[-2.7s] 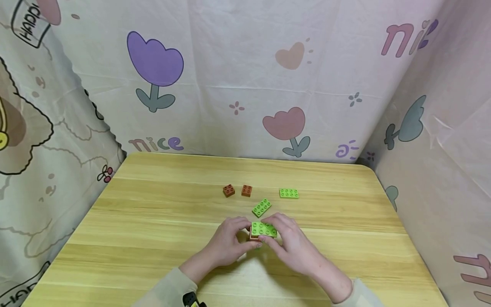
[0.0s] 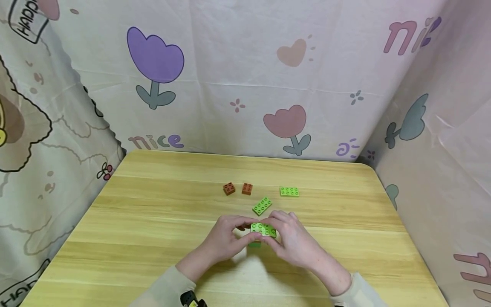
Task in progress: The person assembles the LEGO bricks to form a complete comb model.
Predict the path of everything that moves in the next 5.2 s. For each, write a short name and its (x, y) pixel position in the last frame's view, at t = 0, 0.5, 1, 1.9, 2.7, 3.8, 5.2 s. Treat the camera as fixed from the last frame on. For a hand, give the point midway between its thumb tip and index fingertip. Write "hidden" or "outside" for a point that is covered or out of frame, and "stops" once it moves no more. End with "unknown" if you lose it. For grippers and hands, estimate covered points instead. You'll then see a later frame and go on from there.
brown 2x2 LEGO brick: (229, 188) (229, 188) (229, 188) (229, 188) (229, 188) (228, 189) (245, 207)
left hand: (257, 232) (257, 232) (258, 233) (250, 224) (226, 189) (225, 189) (244, 210)

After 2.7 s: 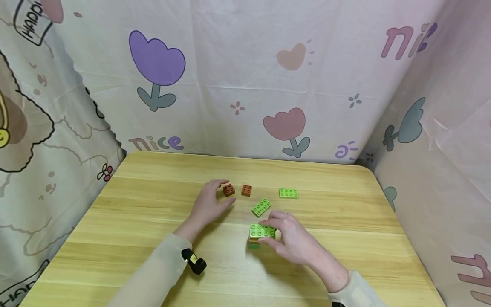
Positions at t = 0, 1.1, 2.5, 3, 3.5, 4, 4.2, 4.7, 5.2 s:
brown 2x2 LEGO brick: (229, 190) (228, 190) (245, 208) (256, 226) stops
left hand: (226, 191) (225, 191) (244, 211) (255, 232) (256, 234) stops
right hand: (254, 235) (254, 235) (254, 235) (254, 236) (254, 236) (253, 236) (253, 236) (253, 235) (258, 225)

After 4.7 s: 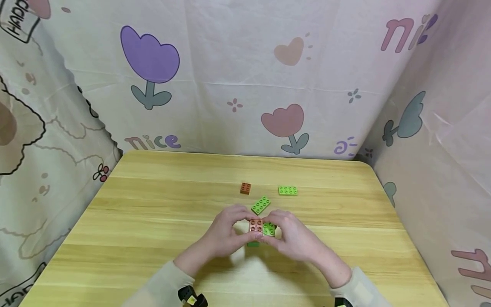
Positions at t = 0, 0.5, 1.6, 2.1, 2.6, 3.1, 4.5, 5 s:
right hand: (252, 235) (257, 225) (259, 206) (256, 206) (257, 208) (258, 206) (262, 206) (264, 211)

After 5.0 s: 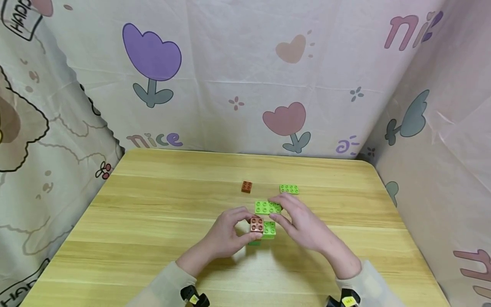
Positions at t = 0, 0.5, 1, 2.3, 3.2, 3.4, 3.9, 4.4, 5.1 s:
lime green 2x4 LEGO plate: (268, 207) (265, 216) (265, 220) stops
right hand: (264, 210) (262, 218) (261, 223) stops

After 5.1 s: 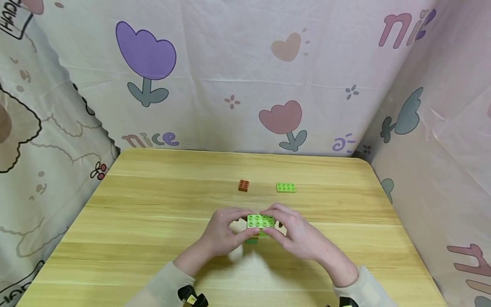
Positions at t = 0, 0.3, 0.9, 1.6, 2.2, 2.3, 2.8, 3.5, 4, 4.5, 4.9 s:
right hand: (255, 225) (255, 225) (259, 224) (269, 211) (273, 204) (273, 203) (269, 195) (256, 189) (248, 186) (242, 187) (241, 188)

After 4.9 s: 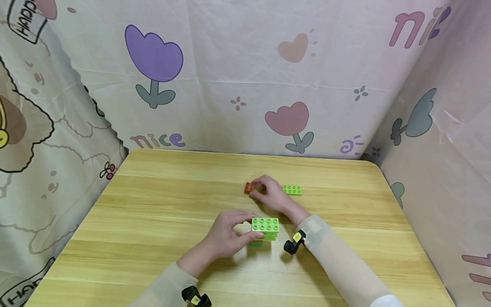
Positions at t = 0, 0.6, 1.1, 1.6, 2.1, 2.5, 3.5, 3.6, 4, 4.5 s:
brown 2x2 LEGO brick: (249, 188) (256, 186) (262, 186) (265, 189) (264, 194) (260, 206) (259, 221) stops
right hand: (246, 189) (253, 187) (258, 188) (262, 190) (261, 197) (258, 208) (256, 226) (256, 226) stops

